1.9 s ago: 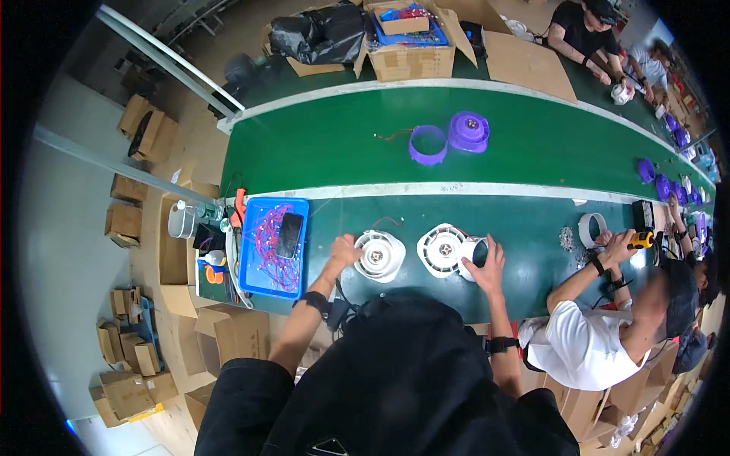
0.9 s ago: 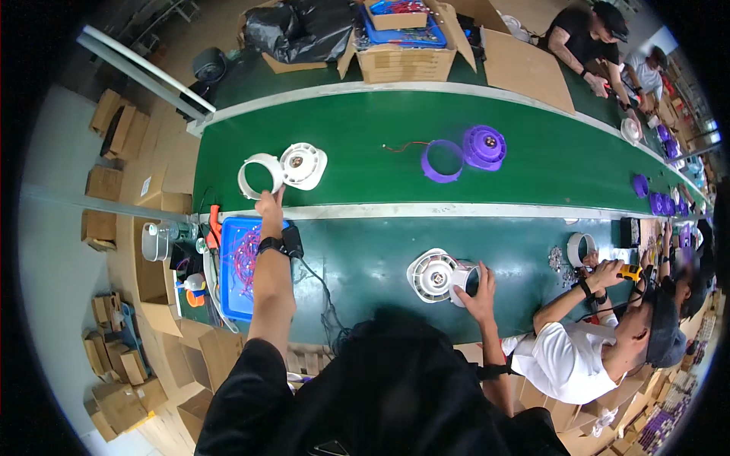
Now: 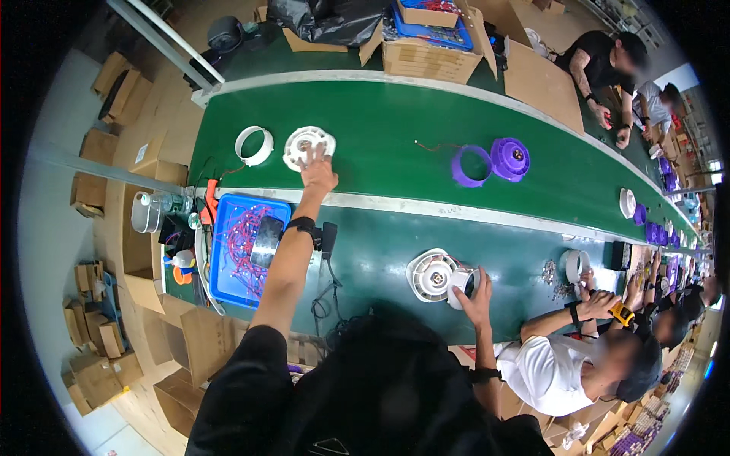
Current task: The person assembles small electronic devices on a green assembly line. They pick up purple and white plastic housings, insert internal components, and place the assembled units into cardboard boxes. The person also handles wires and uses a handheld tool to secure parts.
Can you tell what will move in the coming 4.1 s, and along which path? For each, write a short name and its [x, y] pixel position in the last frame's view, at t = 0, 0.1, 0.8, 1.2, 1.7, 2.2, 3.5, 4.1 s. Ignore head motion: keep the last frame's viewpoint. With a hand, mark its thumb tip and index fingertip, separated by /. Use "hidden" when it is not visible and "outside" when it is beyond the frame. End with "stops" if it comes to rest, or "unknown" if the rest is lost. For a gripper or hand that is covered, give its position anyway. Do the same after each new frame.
white plastic motor base: [309, 148] [296, 155] [325, 167] stops
left hand: [332, 175]/[327, 154] [324, 173]/[321, 159] [324, 275]/[324, 286] [326, 274]/[326, 285] [337, 269]/[322, 288] [346, 279]/[325, 278] [405, 424]/[404, 423] outside
right hand: [455, 290]/[482, 268] [454, 288]/[482, 266] [428, 292]/[438, 255] [422, 287]/[436, 253] [444, 360]/[445, 357] [286, 424]/[289, 422] outside outside

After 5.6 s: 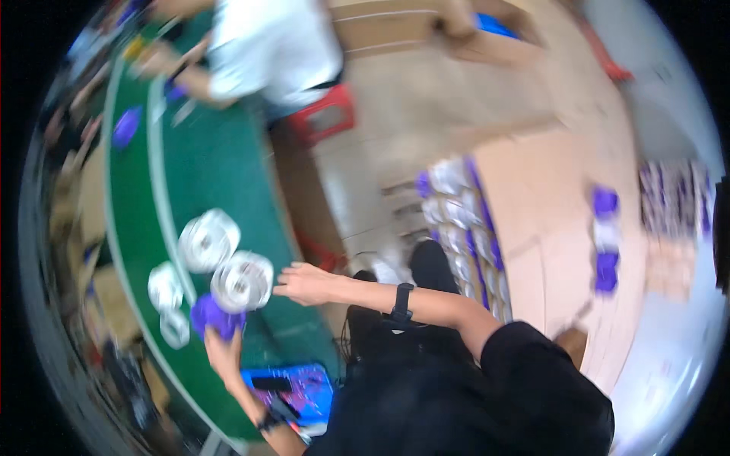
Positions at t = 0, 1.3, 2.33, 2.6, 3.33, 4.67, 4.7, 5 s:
purple plastic motor base: [605, 203] [601, 207] [274, 257] [190, 368] [183, 347] [183, 347] [183, 347] [178, 341]
purple plastic ring with wire: hidden [610, 205] [222, 335] [175, 412] [193, 421] stops
white plastic motor base: [606, 236] [603, 234] [535, 217] [477, 194] [383, 226] [321, 298] stops
white plastic ring with wire: hidden [610, 240] [553, 218] [493, 182] [383, 208] [316, 289] [314, 292] [317, 295]
left hand: [236, 329]/[217, 327] [598, 205]/[599, 205] [283, 305]/[273, 297] [194, 378]/[194, 379] [206, 398]/[208, 400] [204, 355]/[194, 365] [205, 356]/[196, 364] [196, 341]/[197, 346]
right hand: [291, 294]/[286, 290] [600, 237]/[604, 236] [533, 241]/[561, 214] [486, 215]/[495, 198] [401, 240]/[397, 221] [341, 311]/[335, 302] [339, 314]/[334, 305] [341, 317]/[337, 310]

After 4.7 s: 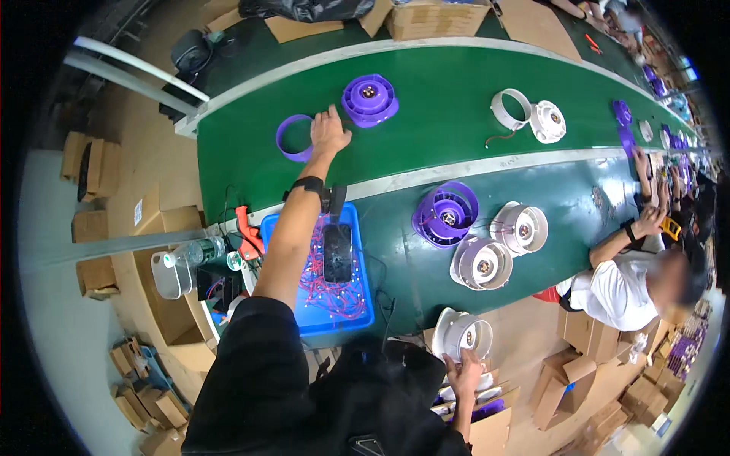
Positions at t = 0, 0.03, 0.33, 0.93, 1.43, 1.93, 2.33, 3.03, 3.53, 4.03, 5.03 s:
purple plastic motor base: [370, 100] [370, 100] [381, 96] [378, 98] [346, 156] [363, 147] [361, 164] [377, 158] [386, 151] [405, 150] [422, 144]
purple plastic ring with wire: [297, 138] [297, 138] [297, 138] [345, 127] [323, 166] [293, 176] stops
white plastic motor base: [455, 335] [454, 335] [451, 337] [451, 337] [450, 336] [449, 334] [446, 328] [434, 303] stops
white plastic ring with wire: [471, 339] [469, 337] [466, 340] [465, 341] [464, 340] [463, 338] [460, 333] [440, 309] stops
left hand: [354, 130]/[338, 106] [352, 130]/[338, 109] [372, 120]/[360, 115] [364, 86]/[357, 89] [339, 121]/[337, 120] [354, 143]/[338, 121] [353, 149]/[358, 128] [355, 146]/[360, 137] [369, 145]/[365, 137] [388, 143]/[395, 125] [357, 92]/[342, 78]
right hand: [449, 358]/[459, 355] [448, 358]/[457, 354] [445, 359]/[453, 357] [443, 358]/[452, 358] [440, 358]/[450, 355] [440, 355]/[449, 353] [439, 352]/[445, 343] [426, 336]/[425, 325] stops

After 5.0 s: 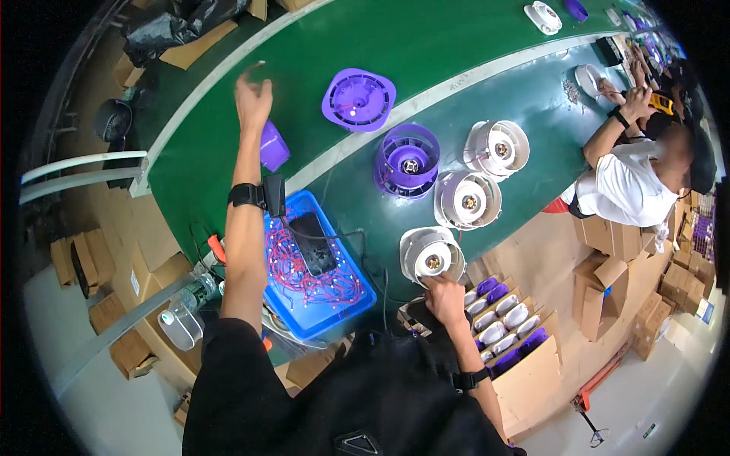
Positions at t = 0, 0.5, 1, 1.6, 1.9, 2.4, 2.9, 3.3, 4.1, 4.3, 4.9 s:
purple plastic motor base: [358, 99] [371, 95] [343, 49] [477, 22] stops
purple plastic ring with wire: [271, 146] [271, 146] [271, 146] [272, 89] [404, 13] stops
white plastic motor base: [430, 255] [430, 253] [428, 253] [426, 252] [422, 251] [432, 249] [425, 238] stops
white plastic ring with wire: [436, 261] [436, 260] [433, 259] [431, 258] [426, 258] [438, 255] [434, 242] stops
left hand: [269, 79]/[251, 73] [365, 126]/[371, 106] [319, 56]/[321, 58] [291, 108]/[286, 94] [349, 143]/[352, 137] [405, 267]/[429, 253] [382, 255]/[399, 219] [461, 257]/[473, 237] [453, 339]/[457, 335] [489, 397]/[490, 393] [480, 446]/[476, 453]
right hand: [433, 293]/[425, 281] [432, 291]/[425, 280] [430, 291]/[423, 279] [426, 292]/[421, 280] [413, 290]/[412, 275] [431, 290]/[434, 278] [477, 389]/[479, 387] [375, 413]/[374, 408] [453, 449]/[457, 452] [450, 448]/[452, 450] [447, 446]/[448, 445]

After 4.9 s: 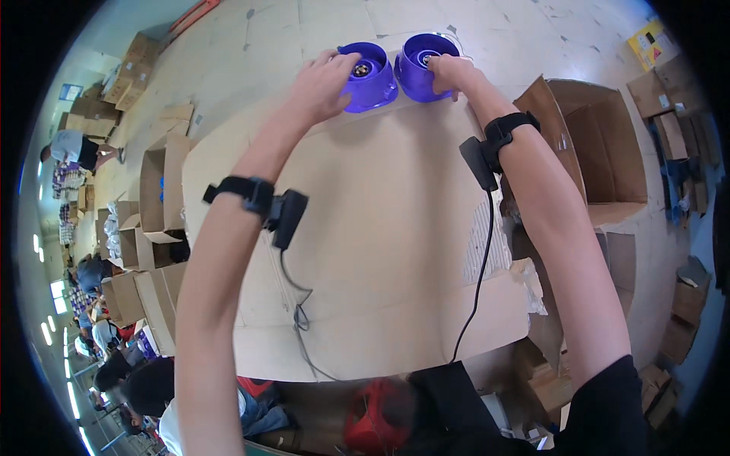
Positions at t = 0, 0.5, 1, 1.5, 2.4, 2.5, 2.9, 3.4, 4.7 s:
purple plastic motor base: [367, 85] [377, 97] [313, 407] outside outside outside outside outside outside
purple plastic ring with wire: [363, 67] [373, 72] [248, 425] outside outside outside outside outside outside
purple round housing with ring: [428, 67] [453, 103] [425, 286] [284, 434] [286, 453] stops
left hand: [345, 89]/[360, 59] [391, 107]/[392, 105] [302, 412]/[293, 392] outside outside outside outside outside outside
right hand: [443, 85]/[438, 78] [468, 128]/[473, 118] [453, 306]/[449, 296] [304, 437]/[295, 430] [287, 448]/[285, 449] [287, 448]/[285, 448] [283, 445]/[281, 443] [282, 446]/[281, 445] [290, 449]/[286, 448]

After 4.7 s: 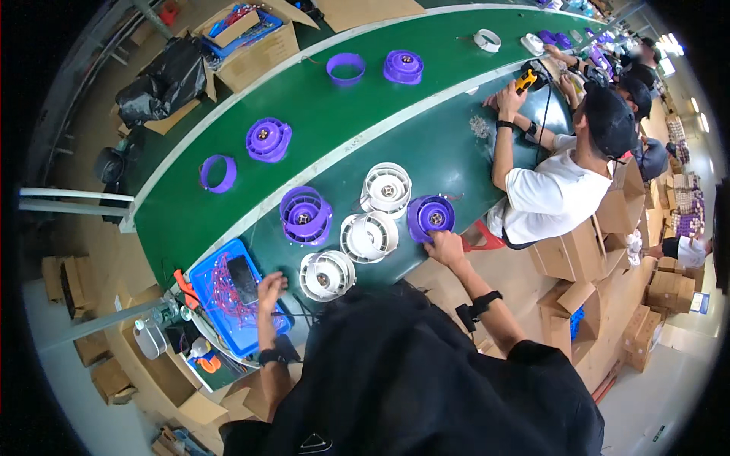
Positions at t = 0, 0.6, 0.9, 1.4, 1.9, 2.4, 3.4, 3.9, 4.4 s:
white plastic ring with wire: [326, 277] [326, 277] [327, 276] [272, 276] [377, 226] [436, 136] [387, 215] [401, 229] [387, 235]
left hand: [279, 279]/[281, 274] [281, 304]/[277, 300] [315, 274]/[294, 266] [273, 287]/[266, 273] [346, 231]/[341, 216] [344, 123]/[341, 116] [335, 195]/[319, 179] [344, 207]/[346, 189] [323, 226]/[334, 206]
right hand: [428, 245]/[432, 238] [435, 234]/[438, 228] [434, 232]/[434, 224] [445, 229]/[440, 219] [426, 201]/[401, 214] [445, 113]/[422, 121] [392, 207]/[357, 185] [387, 222]/[364, 209] [367, 217]/[356, 211]

